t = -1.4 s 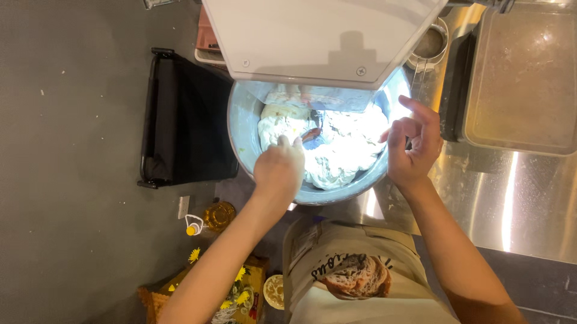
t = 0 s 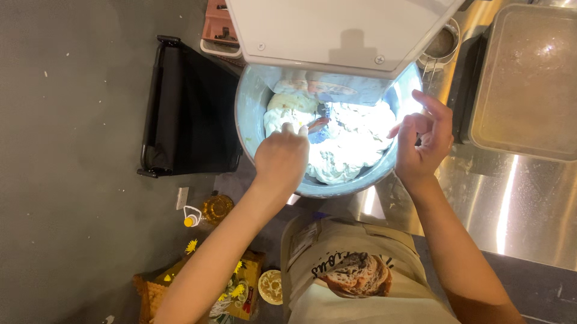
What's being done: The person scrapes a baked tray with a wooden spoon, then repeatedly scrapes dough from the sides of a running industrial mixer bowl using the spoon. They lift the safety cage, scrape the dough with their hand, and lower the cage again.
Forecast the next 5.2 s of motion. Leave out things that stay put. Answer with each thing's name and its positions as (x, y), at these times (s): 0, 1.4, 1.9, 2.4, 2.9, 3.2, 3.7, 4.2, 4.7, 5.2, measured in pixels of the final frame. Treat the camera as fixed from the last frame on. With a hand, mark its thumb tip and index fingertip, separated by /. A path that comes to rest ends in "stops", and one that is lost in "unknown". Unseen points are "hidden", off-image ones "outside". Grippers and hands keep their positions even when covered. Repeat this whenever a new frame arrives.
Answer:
wooden spoon: (310, 128) (309, 130) (315, 115) (338, 106) (333, 108) (333, 109) (333, 110) (328, 114) (332, 121) (332, 113)
left hand: (296, 144)/(299, 129) (300, 140)/(298, 135) (304, 126)/(302, 125) (333, 110)/(335, 111) (318, 114)/(321, 115) (323, 114)/(316, 116) (328, 115)/(319, 119) (332, 115)/(317, 115) (325, 118)/(318, 116) (321, 108)/(318, 110)
right hand: (407, 115)/(418, 96) (407, 119)/(418, 99) (419, 114)/(429, 97) (463, 111)/(479, 94) (469, 122)/(486, 107) (467, 125)/(483, 111) (465, 121)/(481, 106) (466, 122)/(481, 107) (467, 122)/(480, 108) (470, 126)/(485, 112)

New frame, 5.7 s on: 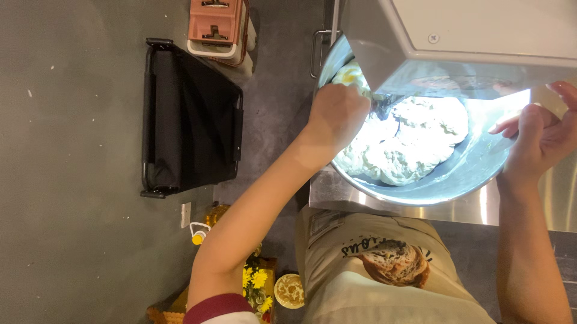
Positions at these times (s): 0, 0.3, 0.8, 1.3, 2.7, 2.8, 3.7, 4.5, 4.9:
wooden spoon: (370, 110) (375, 112) (380, 107) (369, 118) (377, 126) (373, 130) (251, 191) (226, 196) (275, 238)
metal wire mixer safety cage: hidden hidden hidden hidden hidden hidden outside (429, 152) (408, 145)
left hand: (362, 112)/(354, 113) (365, 114)/(357, 115) (365, 119)/(363, 124) (365, 124)/(345, 134) (362, 168)/(364, 124) (360, 164)/(361, 122) (254, 226)/(255, 208) (242, 218)/(247, 204) (269, 244)/(274, 229)
right hand: (527, 114)/(543, 96) (528, 115)/(544, 95) (528, 110)/(546, 92) (509, 106)/(521, 90) (489, 106)/(503, 84) (486, 109)/(499, 88) outside outside (566, 174)/(571, 178)

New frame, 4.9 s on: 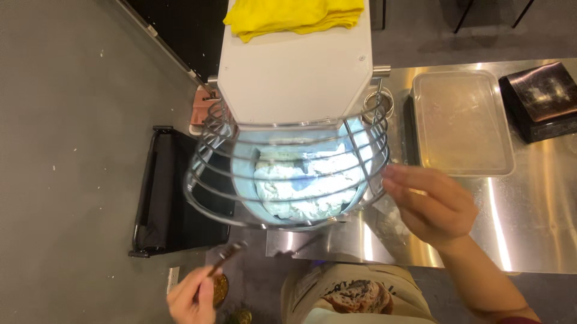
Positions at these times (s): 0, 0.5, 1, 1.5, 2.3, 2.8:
wooden spoon: (219, 263) (313, 152) (326, 152) (333, 152) (342, 153) (348, 159)
metal wire mixer safety cage: (288, 173) (284, 121) (288, 119) (286, 120) (288, 127) (293, 129)
left hand: (213, 268)/(218, 255) (326, 177)/(328, 168) (334, 172)/(334, 176) (329, 155)/(322, 167) (343, 179)/(340, 181) (321, 166)/(316, 163)
right hand: (391, 183)/(388, 184) (382, 143)/(389, 137) (387, 143)/(396, 138) (385, 143)/(396, 141) (389, 147)/(400, 147) (402, 146)/(410, 149)

